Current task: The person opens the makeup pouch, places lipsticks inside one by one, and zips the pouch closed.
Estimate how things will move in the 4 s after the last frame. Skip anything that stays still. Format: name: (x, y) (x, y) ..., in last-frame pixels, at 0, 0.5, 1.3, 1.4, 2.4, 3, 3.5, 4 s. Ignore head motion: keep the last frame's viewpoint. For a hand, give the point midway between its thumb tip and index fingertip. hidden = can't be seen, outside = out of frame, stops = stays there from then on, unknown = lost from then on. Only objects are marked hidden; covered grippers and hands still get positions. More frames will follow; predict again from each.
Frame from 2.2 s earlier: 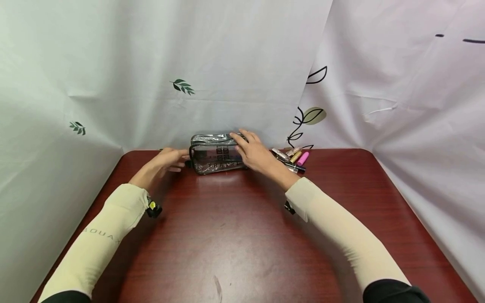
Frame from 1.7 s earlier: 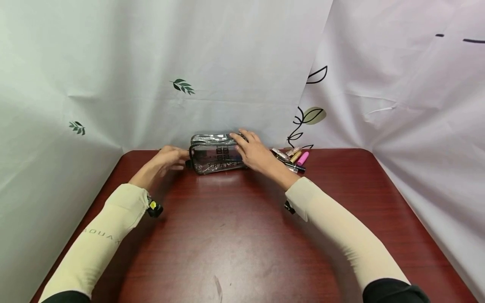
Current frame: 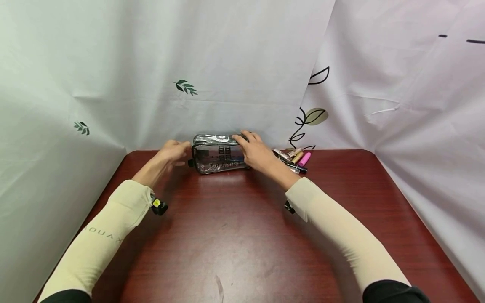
left hand: (184, 146) (185, 143) (185, 144) (184, 144) (185, 146) (185, 145) (185, 142) (193, 138)
right hand: (232, 140) (235, 143) (223, 137) (219, 135) (206, 139) (201, 136) (195, 137) (195, 138)

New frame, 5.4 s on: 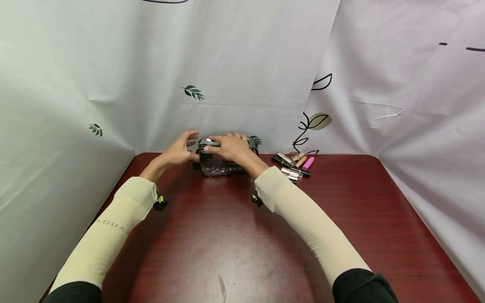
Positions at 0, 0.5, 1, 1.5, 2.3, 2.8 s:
left hand: (196, 143) (204, 151) stops
right hand: (202, 142) (202, 142) (218, 135) (222, 135) (207, 144) (206, 143)

